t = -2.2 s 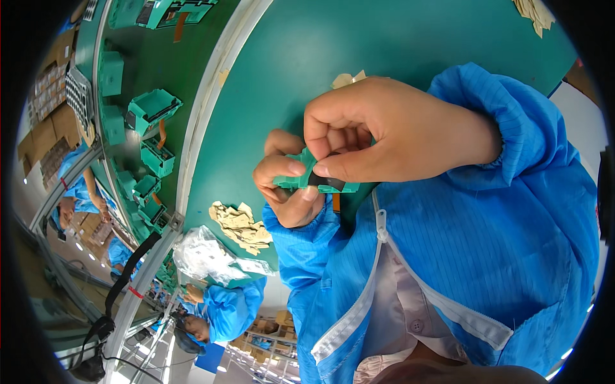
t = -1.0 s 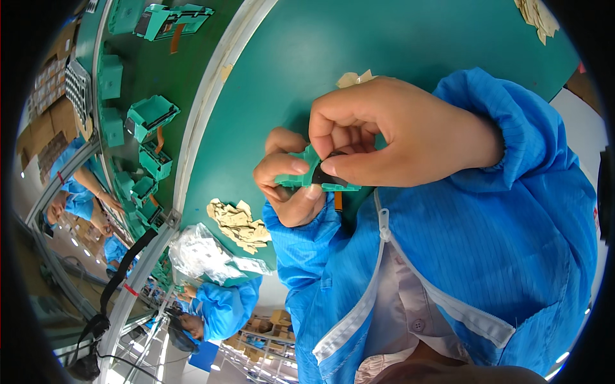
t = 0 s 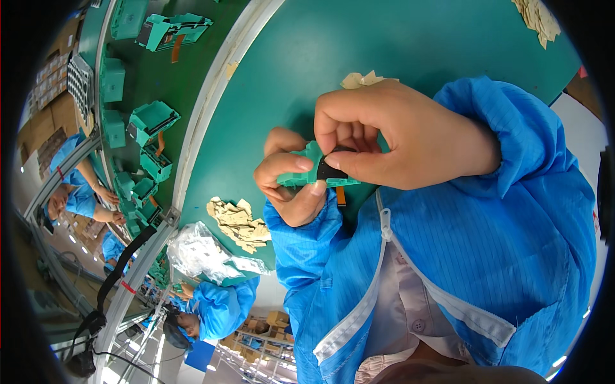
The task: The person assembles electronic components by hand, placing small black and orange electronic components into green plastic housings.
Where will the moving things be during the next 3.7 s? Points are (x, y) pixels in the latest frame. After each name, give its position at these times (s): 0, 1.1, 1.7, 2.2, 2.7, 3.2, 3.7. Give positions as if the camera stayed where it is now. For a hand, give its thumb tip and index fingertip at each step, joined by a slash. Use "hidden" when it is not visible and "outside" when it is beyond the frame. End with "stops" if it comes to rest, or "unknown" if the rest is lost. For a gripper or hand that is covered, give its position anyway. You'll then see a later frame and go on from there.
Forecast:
green plastic housing: (313, 168) (298, 156) outside (208, 36) stops
black and orange flexible component: (332, 168) (321, 140) hidden hidden hidden hidden hidden
black and orange flexible component: hidden hidden hidden hidden (241, 230) (219, 230) (282, 95)
left hand: (320, 186)/(302, 161) (297, 138)/(300, 109) (316, 113)/(303, 100) (253, 212)/(245, 210) (241, 222)/(238, 223) (221, 223)/(218, 224) (281, 110)/(270, 106)
right hand: (340, 166)/(339, 153) (317, 126)/(344, 120) outside (326, 12)/(325, 22) (302, 51)/(308, 58) (301, 76)/(301, 79) (292, 94)/(280, 79)

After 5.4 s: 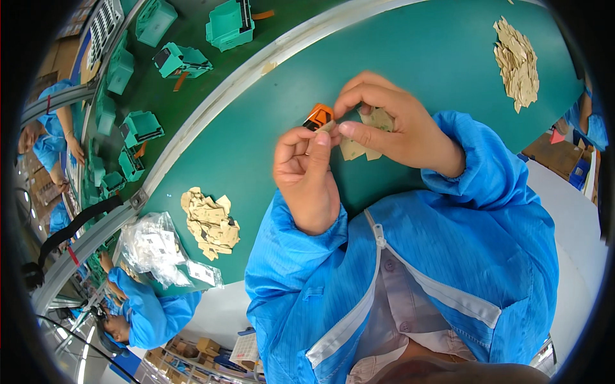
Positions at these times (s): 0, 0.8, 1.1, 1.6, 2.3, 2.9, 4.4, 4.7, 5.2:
black and orange flexible component: (319, 117) (314, 115) (319, 120) (325, 122) (323, 123) (302, 124) hidden hidden hidden
left hand: (321, 136)/(314, 127) (312, 132)/(306, 117) (319, 133)/(310, 123) (325, 135)/(317, 125) (323, 138)/(317, 129) (297, 139)/(291, 129) (341, 144)/(347, 130) (336, 145)/(339, 127) (349, 144)/(351, 125)
right hand: (350, 126)/(347, 117) (352, 120)/(354, 106) (339, 130)/(341, 115) (341, 128)/(341, 118) (345, 128)/(341, 116) (355, 113)/(351, 111) unknown

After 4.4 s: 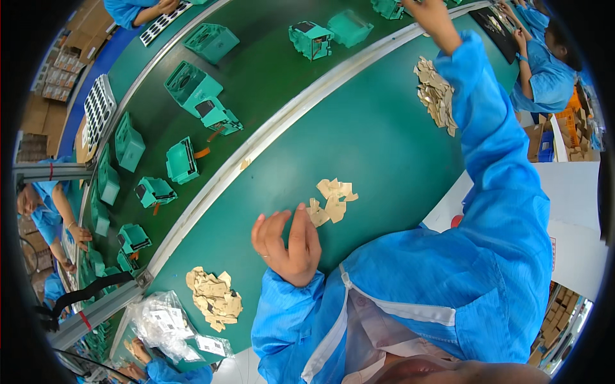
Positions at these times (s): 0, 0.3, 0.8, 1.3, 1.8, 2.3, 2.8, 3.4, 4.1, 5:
green plastic housing: hidden (411, 3) outside (319, 228) (294, 226) (295, 222) (298, 221) (298, 222) (297, 228) (303, 232)
black and orange flexible component: hidden hidden hidden (270, 159) (319, 206) (314, 205) (315, 204) (315, 203) (314, 211) (323, 223)
left hand: (301, 217)/(301, 206) (298, 219)/(295, 205) (306, 216)/(303, 202) (336, 224)/(297, 189) (296, 217)/(283, 203) (304, 214)/(289, 198) (309, 211)/(294, 197) (308, 211)/(295, 200) (307, 223)/(290, 210) (307, 231)/(290, 217)
right hand: outside (414, 5)/outside outside (321, 204)/(286, 154) (315, 198)/(317, 190) (313, 200)/(317, 193) (315, 200)/(323, 194) (315, 200)/(320, 193) (317, 209)/(321, 200) (322, 218)/(323, 213)

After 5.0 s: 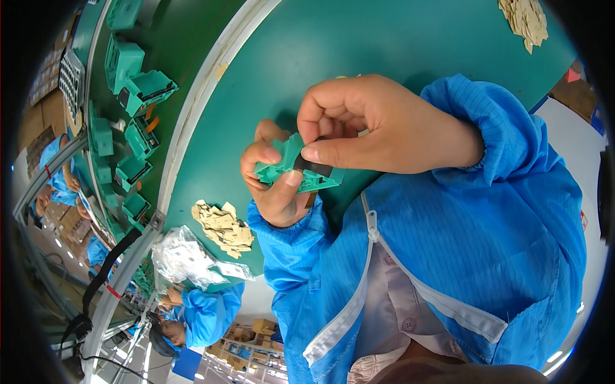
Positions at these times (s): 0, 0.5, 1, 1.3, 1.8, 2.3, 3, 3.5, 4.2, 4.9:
green plastic housing: (294, 167) (297, 165) (301, 163) (302, 162) (306, 159) (309, 156) (315, 150) (321, 143) hidden hidden
black and orange flexible component: (313, 164) (317, 163) (321, 161) (323, 159) (328, 155) (331, 149) (323, 148) (324, 140) hidden hidden
left hand: (295, 172)/(272, 155) (298, 175)/(275, 154) (297, 181)/(275, 154) (306, 169)/(282, 150) (300, 176)/(278, 150) (306, 174)/(282, 145) (301, 176)/(276, 151) (299, 164)/(277, 140) (332, 122)/(302, 78) (362, 110)/(342, 77)

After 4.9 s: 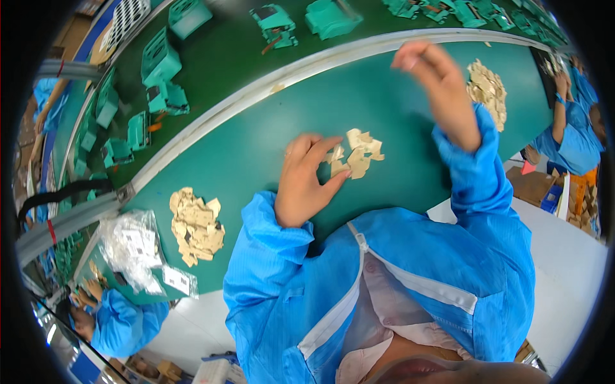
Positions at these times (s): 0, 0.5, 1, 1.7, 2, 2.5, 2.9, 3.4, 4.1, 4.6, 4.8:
black and orange flexible component: hidden hidden hidden (322, 149) (341, 140) (322, 134) (323, 138) (317, 135) (329, 128) (313, 129) (319, 127)
tan backing paper: hidden hidden hidden (322, 149) (341, 140) (322, 132) (325, 137) (345, 124) hidden hidden hidden
left hand: (342, 171)/(338, 142) (194, 215)/(185, 205) (197, 211)/(185, 204) (320, 157)/(295, 127) (336, 154)/(330, 136) (323, 147)/(319, 133) (324, 147)/(321, 138) (314, 146)/(311, 135) (327, 148)/(317, 127) (319, 140)/(305, 118) (319, 138)/(311, 123)
right hand: (410, 59)/(403, 54) (355, 119)/(352, 122) (350, 116)/(348, 119) (340, 134)/(331, 120) (347, 129)/(339, 117) (337, 142)/(338, 131) (337, 145)/(338, 136) (349, 129)/(355, 122) (341, 141)/(338, 133) (345, 134)/(350, 120) (337, 145)/(342, 131)

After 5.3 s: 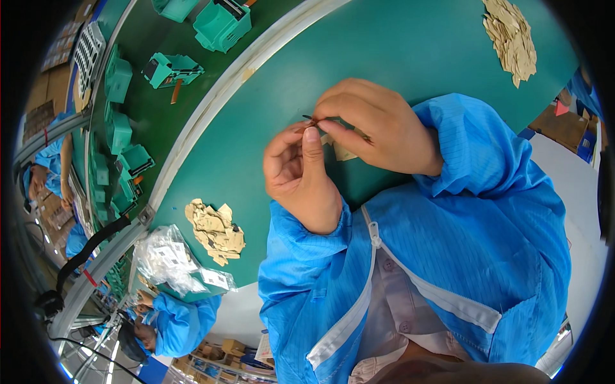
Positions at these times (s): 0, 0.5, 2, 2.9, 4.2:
black and orange flexible component: (313, 121) (309, 124) (339, 114) hidden (355, 114)
left hand: (311, 135)/(302, 129) (309, 136)/(303, 129) (333, 145)/(346, 145) (343, 138)/(347, 122) (322, 127)/(313, 114)
right hand: (326, 129)/(325, 116) (333, 121)/(331, 115) (355, 99)/(356, 92) unknown

